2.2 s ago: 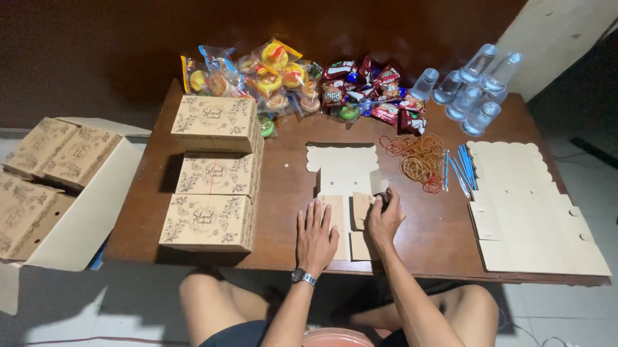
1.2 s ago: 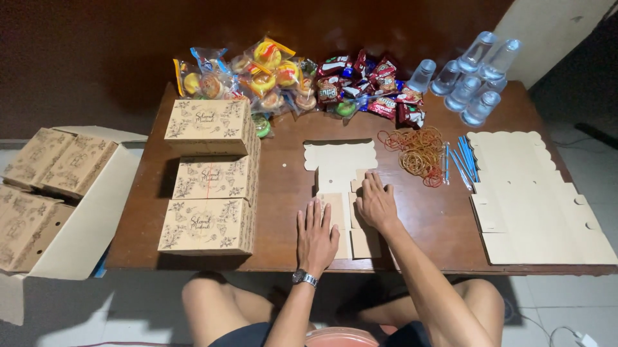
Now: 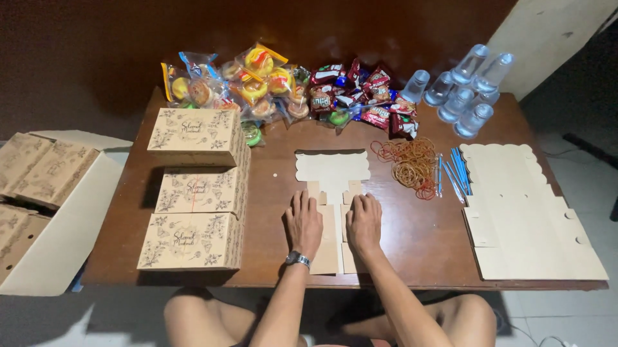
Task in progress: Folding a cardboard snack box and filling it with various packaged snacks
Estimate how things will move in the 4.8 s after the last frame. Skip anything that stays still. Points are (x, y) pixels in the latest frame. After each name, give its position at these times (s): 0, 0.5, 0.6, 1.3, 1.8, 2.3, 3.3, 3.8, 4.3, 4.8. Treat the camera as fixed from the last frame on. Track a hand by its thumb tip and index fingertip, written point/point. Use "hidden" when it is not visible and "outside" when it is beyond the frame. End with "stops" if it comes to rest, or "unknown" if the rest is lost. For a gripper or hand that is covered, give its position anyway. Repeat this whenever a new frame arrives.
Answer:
left hand: (315, 211)/(314, 204) (321, 210)/(315, 196) (319, 210)/(315, 198) (310, 188)/(311, 186) (309, 198)/(309, 185) (309, 209)/(309, 187) (309, 211)/(310, 199) (309, 209)/(310, 186) (310, 210)/(310, 185) (310, 197)/(294, 180)
right hand: (352, 210)/(355, 197) (348, 211)/(354, 203) (348, 211)/(355, 200) (362, 189)/(361, 184) (361, 195)/(359, 183) (363, 205)/(359, 187) (364, 204)/(364, 199) (363, 205)/(362, 188) (361, 205)/(361, 188) (363, 192)/(382, 182)

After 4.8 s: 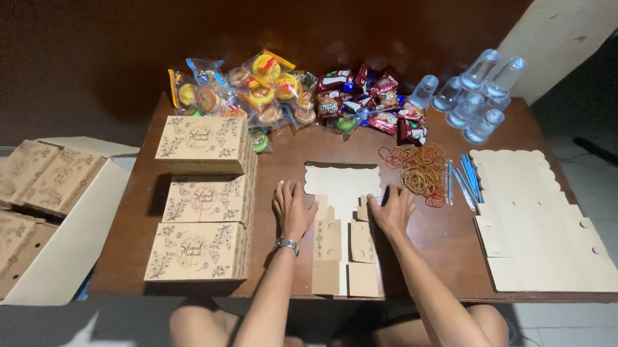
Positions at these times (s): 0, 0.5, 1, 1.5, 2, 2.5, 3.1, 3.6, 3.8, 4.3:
left hand: (315, 204)/(299, 186) (318, 204)/(321, 184) (315, 188)/(322, 183) (317, 185)/(318, 167) (316, 185)/(317, 168) (317, 186)/(315, 184) (316, 196)/(316, 190) stops
right hand: (369, 198)/(388, 188) (366, 200)/(379, 181) (368, 189)/(365, 185) (365, 190)/(368, 169) (366, 192)/(366, 177) (366, 191)/(367, 188) (366, 193)/(367, 172) (370, 197)/(367, 188) (372, 199)/(369, 193) (370, 195)/(371, 194)

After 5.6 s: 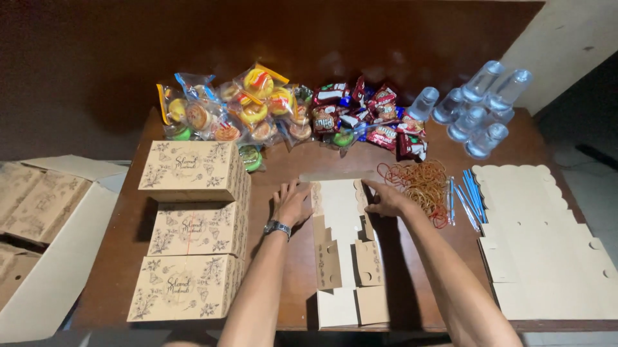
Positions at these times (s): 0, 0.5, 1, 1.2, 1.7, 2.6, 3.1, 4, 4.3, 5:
left hand: (313, 209)/(312, 186) (296, 221)/(298, 209) (308, 293)/(304, 279) (313, 300)/(313, 289) (340, 320)/(337, 296) (337, 337)/(318, 281) (328, 302)/(312, 290) (326, 301)/(303, 325) (319, 291)/(301, 286) (304, 294)/(311, 290)
right hand: (367, 210)/(362, 182) (385, 221)/(380, 212) (365, 291)/(378, 268) (357, 299)/(363, 287) (359, 306)/(353, 293) (370, 324)/(377, 278) (369, 333)/(378, 282) (375, 289)/(387, 297) (381, 278)/(394, 286) (384, 268)/(388, 277)

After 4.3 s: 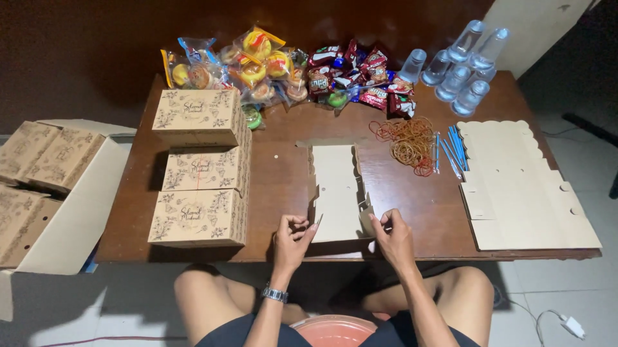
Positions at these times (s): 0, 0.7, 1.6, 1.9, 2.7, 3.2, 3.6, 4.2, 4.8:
left hand: (315, 226)/(299, 223) (302, 228)/(308, 225) (307, 222)/(299, 230) (304, 223)/(300, 226) (310, 231)/(296, 224) stops
right hand: (371, 217)/(383, 224) (375, 211)/(379, 220) (304, 240)/(307, 235) (308, 229)/(308, 228) (308, 232)/(309, 230) (310, 234)/(309, 231) (310, 234)/(309, 231) (311, 235)/(307, 230) (315, 232)/(310, 230)

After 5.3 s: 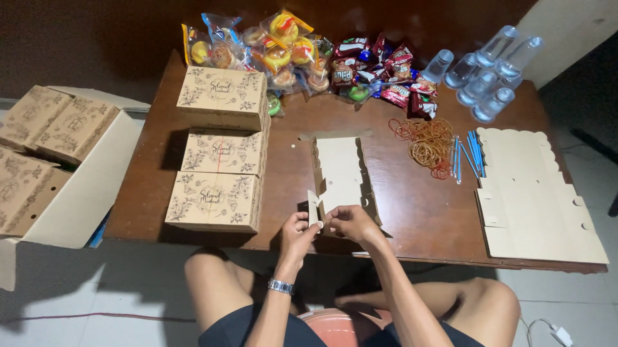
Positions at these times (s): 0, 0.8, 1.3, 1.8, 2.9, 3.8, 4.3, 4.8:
left hand: (322, 224)/(311, 216) (322, 226)/(312, 215) (322, 224)/(313, 217) (321, 223)/(317, 218) (326, 219)/(323, 222) (377, 229)/(373, 222) (385, 232)/(385, 216) (383, 233)/(383, 215)
right hand: (329, 224)/(325, 220) (325, 228)/(321, 221) (326, 226)/(323, 221) (323, 218)/(325, 221) (330, 220)/(323, 221) (387, 220)/(382, 225) (379, 226)/(377, 227) (374, 227)/(377, 229)

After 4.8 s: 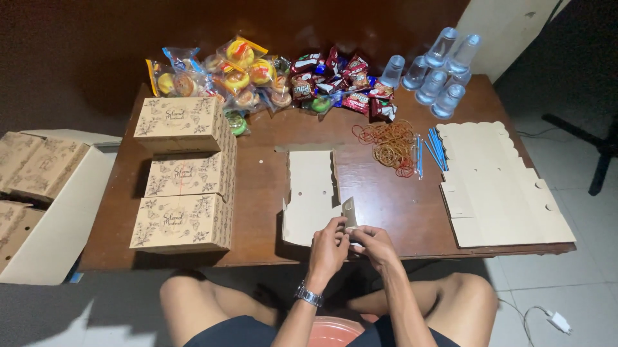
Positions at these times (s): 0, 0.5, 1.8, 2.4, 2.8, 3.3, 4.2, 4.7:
left hand: (348, 238)/(347, 219) (347, 237)/(347, 219) (345, 237)/(345, 221) (340, 232)/(342, 219) (340, 233)/(340, 220) (336, 231)/(344, 223) (341, 239)/(339, 227) (335, 238)/(340, 230)

